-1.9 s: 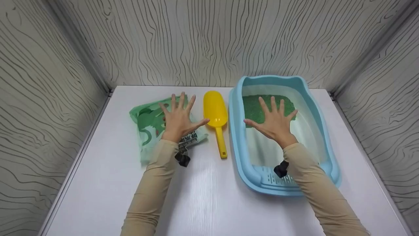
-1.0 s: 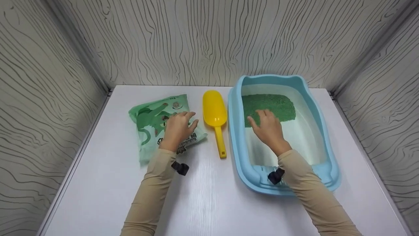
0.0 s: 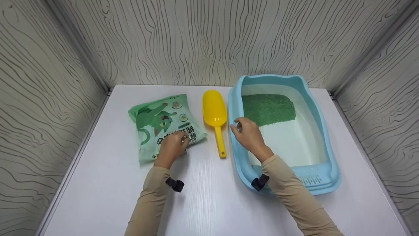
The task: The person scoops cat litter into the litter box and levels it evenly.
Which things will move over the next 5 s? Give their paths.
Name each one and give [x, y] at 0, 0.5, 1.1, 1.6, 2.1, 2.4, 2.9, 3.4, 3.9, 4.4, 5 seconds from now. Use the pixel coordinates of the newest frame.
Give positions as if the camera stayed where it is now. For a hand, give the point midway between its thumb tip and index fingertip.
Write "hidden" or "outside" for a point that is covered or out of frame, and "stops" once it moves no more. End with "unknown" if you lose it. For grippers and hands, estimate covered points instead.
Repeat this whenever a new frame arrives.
wide metal bag clip: [190, 142] [190, 142] [190, 142] [190, 142] [180, 145] [180, 145] [178, 144] [177, 143] [177, 144] [177, 145] [175, 147]
left hand: [193, 143] [193, 154] [184, 165] [184, 161] [184, 157] [186, 156] [186, 157] [185, 156] [186, 157] [186, 156] [185, 160]
right hand: [237, 130] [225, 136] [216, 141] [212, 144] [211, 143] [211, 142] [205, 142] stops

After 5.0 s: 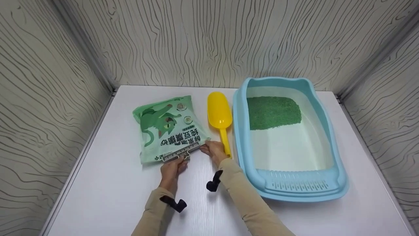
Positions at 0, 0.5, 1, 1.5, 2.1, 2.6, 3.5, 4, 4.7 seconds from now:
wide metal bag clip: [181, 153] [179, 157] [182, 166] [187, 173] [191, 177] stops
left hand: [189, 163] [186, 167] [187, 176] [192, 183] [195, 186] [195, 187] [195, 187] [192, 184] [185, 171]

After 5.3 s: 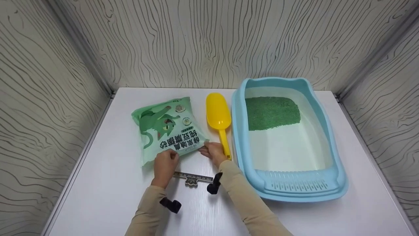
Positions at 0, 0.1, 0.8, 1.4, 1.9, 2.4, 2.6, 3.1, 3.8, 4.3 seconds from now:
left hand: [182, 161] [183, 159] [183, 155] [185, 158] [184, 156] [187, 144] [188, 141] [186, 131] [186, 126] [190, 136]
right hand: [209, 148] [209, 148] [200, 157] [198, 163] [200, 162] [205, 159] [207, 158] [209, 157] stops

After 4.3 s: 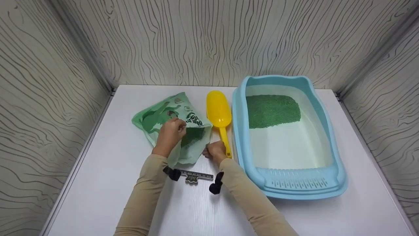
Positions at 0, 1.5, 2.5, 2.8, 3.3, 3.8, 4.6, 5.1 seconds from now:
yellow plastic scoop: [220, 119] [220, 119] [220, 119] [219, 118] [218, 116] [216, 112] [215, 111] [218, 109]
right hand: [211, 154] [227, 141] [228, 146] [226, 144] [224, 141] [222, 136] [224, 135] [229, 136]

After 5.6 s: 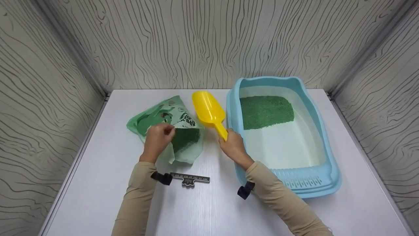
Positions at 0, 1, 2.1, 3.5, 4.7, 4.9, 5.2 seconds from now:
yellow plastic scoop: [212, 116] [213, 125] [212, 137] [209, 151] stops
right hand: [226, 142] [236, 150] [244, 160] [242, 169] [236, 172] [236, 171] [234, 170]

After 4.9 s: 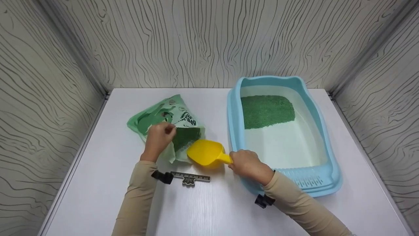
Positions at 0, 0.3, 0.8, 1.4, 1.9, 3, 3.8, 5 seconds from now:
yellow plastic scoop: [210, 153] [208, 153] [201, 151] [190, 146] [190, 148] [192, 150] [192, 148] [203, 147]
right hand: [236, 171] [234, 169] [223, 167] [208, 164] [208, 167] [212, 176] [212, 173] [235, 168]

